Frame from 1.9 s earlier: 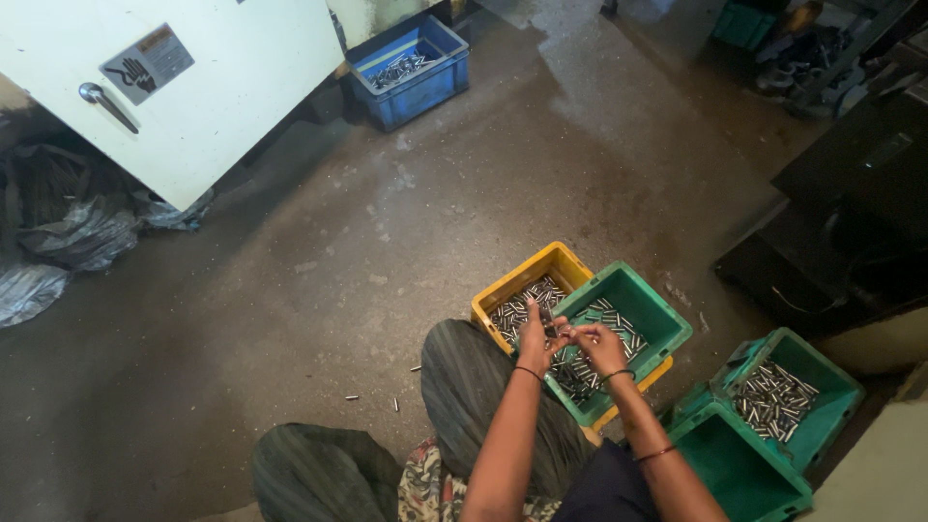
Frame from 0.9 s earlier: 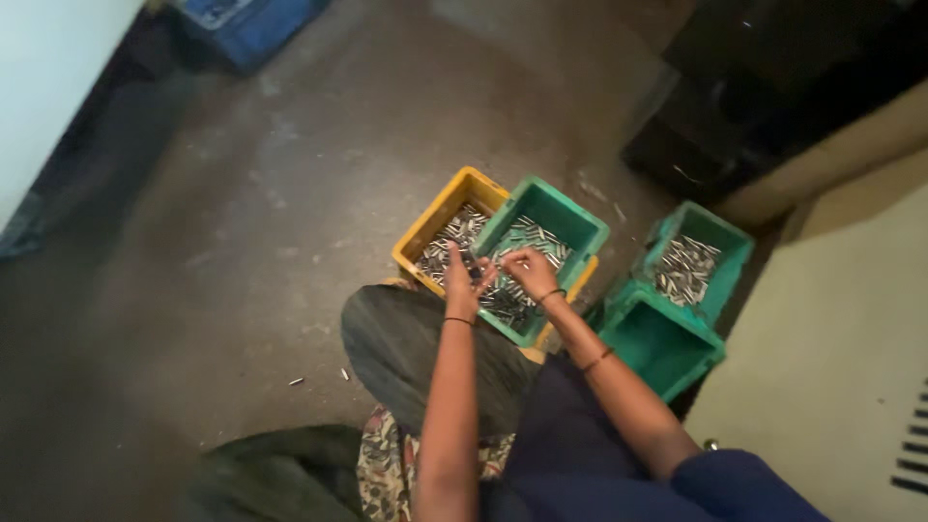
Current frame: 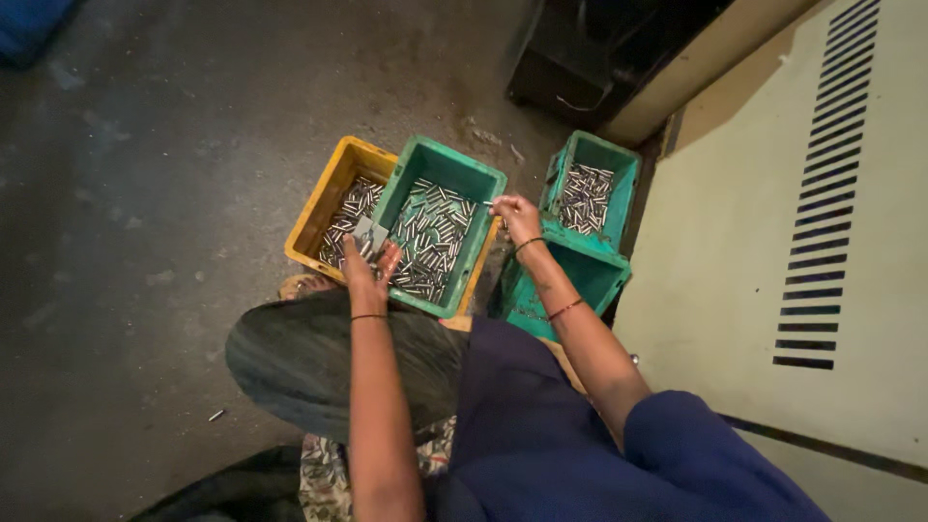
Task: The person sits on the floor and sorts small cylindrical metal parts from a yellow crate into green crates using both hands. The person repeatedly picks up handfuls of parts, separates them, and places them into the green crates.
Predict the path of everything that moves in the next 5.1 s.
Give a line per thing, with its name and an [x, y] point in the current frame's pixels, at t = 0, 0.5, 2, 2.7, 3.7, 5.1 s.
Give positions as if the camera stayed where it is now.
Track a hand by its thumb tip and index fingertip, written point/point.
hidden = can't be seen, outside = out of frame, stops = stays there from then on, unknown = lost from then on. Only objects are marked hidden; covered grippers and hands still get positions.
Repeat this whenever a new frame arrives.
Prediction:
flat grey metal gauge plate: [370, 236] [367, 239] [409, 225] [404, 224] [391, 214] [397, 234]
small cylindrical metal pin: [490, 203] [504, 222] outside outside hidden hidden
left hand: [344, 238]/[373, 241] [354, 241]/[373, 241] [392, 216]/[404, 220] [393, 214]/[402, 218] [364, 213]/[394, 220] [370, 211]/[405, 228]
right hand: [497, 205]/[495, 203] [510, 219]/[505, 219] outside [478, 151]/[478, 149] [393, 230]/[391, 221] [420, 227]/[411, 227]

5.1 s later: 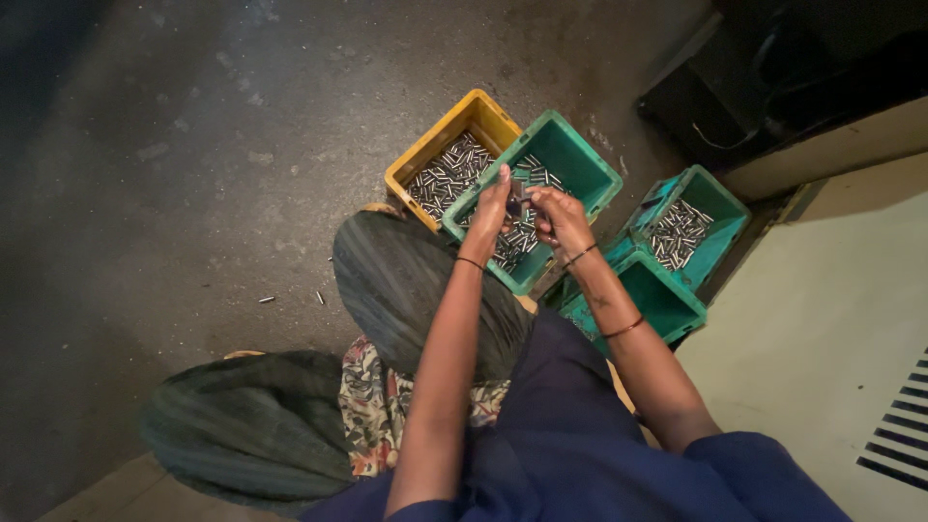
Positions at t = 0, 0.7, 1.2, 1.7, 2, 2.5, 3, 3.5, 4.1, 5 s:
small cylindrical metal pin: [526, 203] [504, 192] [506, 209] [521, 192] [524, 198] [547, 177] [505, 209] [513, 193] [519, 202] [528, 195]
left hand: [502, 165]/[524, 192] [480, 166]/[509, 191] [484, 165]/[514, 198] [476, 167]/[509, 200] [494, 167]/[504, 199] [494, 167]/[513, 190] [487, 166]/[503, 176] [483, 164]/[505, 189] [496, 164]/[505, 198] [484, 166]/[498, 195]
right hand: [540, 196]/[530, 193] [528, 197]/[520, 190] [514, 210]/[511, 191] [528, 198]/[524, 190] [530, 204]/[526, 194] [554, 181]/[540, 192] [502, 218]/[508, 205] [526, 200]/[521, 198] [534, 200]/[529, 207] [542, 198]/[532, 200]

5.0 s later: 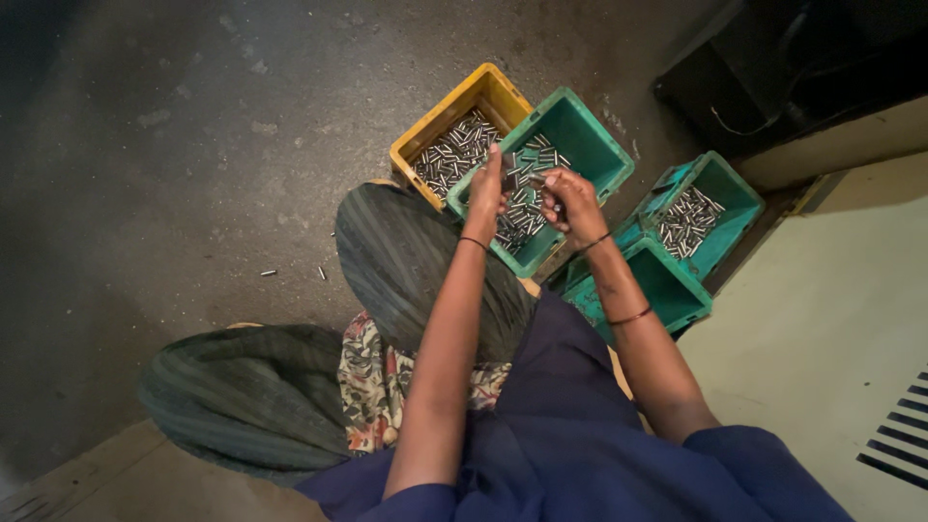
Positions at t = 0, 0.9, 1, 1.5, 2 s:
small cylindrical metal pin: [536, 177] [786, 29] outside hidden hidden
left hand: [492, 145]/[505, 176] [487, 146]/[495, 172] [490, 146]/[499, 171] [518, 140]/[520, 170] [512, 141]/[522, 166]
right hand: [551, 181]/[540, 182] [784, 49]/[773, 50] [876, 5]/[875, 2] outside [766, 64]/[767, 57]

